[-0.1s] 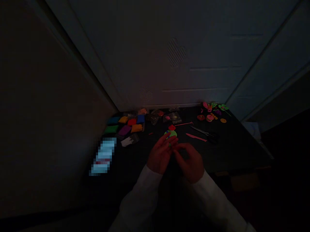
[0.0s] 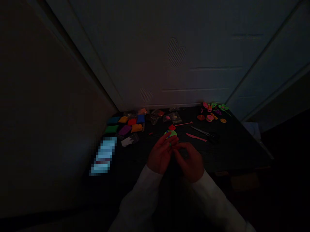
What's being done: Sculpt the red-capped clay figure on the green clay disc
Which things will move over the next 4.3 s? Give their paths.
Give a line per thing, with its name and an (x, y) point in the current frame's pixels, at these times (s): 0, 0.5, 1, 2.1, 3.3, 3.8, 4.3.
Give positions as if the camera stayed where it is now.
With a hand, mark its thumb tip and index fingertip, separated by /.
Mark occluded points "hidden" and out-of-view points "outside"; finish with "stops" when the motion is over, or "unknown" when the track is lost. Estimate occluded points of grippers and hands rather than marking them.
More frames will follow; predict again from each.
small green clay ball: hidden hidden hidden (156, 90) (154, 90) (163, 92) (166, 94)
thin pink ball-tipped sculpting tool: (184, 124) (184, 124) (184, 124) (184, 124) (203, 106) (188, 104) (190, 107)
left hand: (170, 142)/(170, 134) (158, 137)/(158, 135) (153, 129)/(155, 128) (153, 90)/(155, 84) (152, 91)/(153, 86) (162, 91)/(164, 89) (166, 96)/(165, 90)
right hand: (177, 151)/(176, 147) (177, 146)/(178, 141) (178, 147)/(178, 142) (183, 95)/(181, 91) (199, 102)/(191, 98) (184, 109)/(173, 106) (176, 119)/(173, 105)

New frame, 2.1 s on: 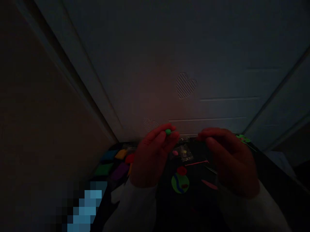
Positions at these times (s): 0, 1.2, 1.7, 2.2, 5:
small green clay ball: (168, 132) (166, 130) (181, 142) (186, 145) (169, 156)
thin pink ball-tipped sculpting tool: (196, 163) (239, 154) (227, 167) (229, 169) hidden
left hand: (164, 131)/(167, 124) (162, 132)/(164, 125) (180, 142)/(182, 135) (186, 146)/(185, 137) (137, 131)/(170, 118)
right hand: (208, 139)/(205, 134) (229, 145)/(215, 139) (223, 176)/(200, 166) (203, 186)/(200, 166) unknown

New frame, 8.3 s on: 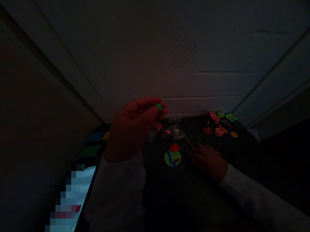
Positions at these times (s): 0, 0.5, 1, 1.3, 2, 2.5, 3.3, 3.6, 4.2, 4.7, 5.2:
small green clay ball: (159, 106) (164, 109) (183, 125) (186, 127) (188, 126) (174, 116) (180, 118) (180, 118) (182, 119) (175, 115) (179, 116)
short brown clay stem: (184, 169) (184, 166) hidden hidden hidden (187, 108) (192, 109) (193, 108) (196, 109) (190, 109) (191, 110)
left hand: (158, 107)/(158, 100) (163, 113)/(165, 104) (180, 137)/(184, 119) (183, 139)/(188, 120) (184, 137)/(190, 119) (173, 124)/(176, 109) (176, 126)/(178, 109) (177, 125)/(179, 110) (180, 126)/(183, 111) (173, 119)/(175, 108) (175, 119)/(179, 109)
right hand: (193, 162)/(188, 156) (189, 166)/(185, 164) (200, 138)/(203, 131) (201, 137)/(203, 133) (200, 137)/(204, 131) (193, 135)/(199, 119) (185, 130)/(183, 123) (185, 132)/(185, 122) (185, 132)/(186, 123) (186, 133)/(187, 121) (187, 132)/(186, 126)

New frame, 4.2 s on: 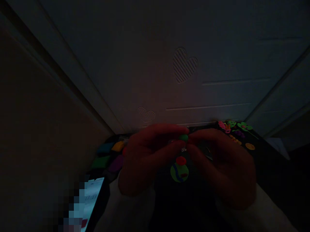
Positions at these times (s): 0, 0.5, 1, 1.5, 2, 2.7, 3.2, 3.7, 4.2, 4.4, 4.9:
small green clay ball: (184, 137) (177, 133) (180, 134) (178, 134) (170, 159) (172, 163) stops
left hand: (182, 144)/(184, 130) (175, 137)/(176, 127) (177, 137)/(180, 128) (180, 141)/(180, 127) (173, 163)/(171, 151) (173, 168)/(172, 154) (173, 168)/(172, 154) (173, 168)/(172, 155) (173, 169)/(172, 155) (172, 169)/(170, 152) (173, 167)/(171, 151)
right hand: (189, 150)/(188, 140) (189, 150)/(190, 138) (190, 150)/(188, 144) (192, 152)/(190, 145) (191, 166)/(187, 162) (191, 174)/(187, 169) (191, 175)/(186, 170) stops

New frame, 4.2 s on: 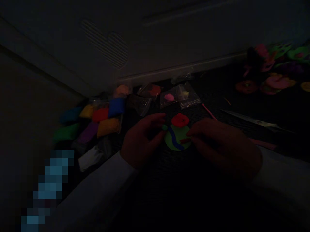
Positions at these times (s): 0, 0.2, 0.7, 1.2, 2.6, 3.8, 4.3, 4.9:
left hand: (166, 134)/(164, 115) (165, 134)/(159, 110) (166, 132)/(161, 109) (166, 132)/(162, 109) (163, 133)/(156, 107) (165, 133)/(158, 108) stops

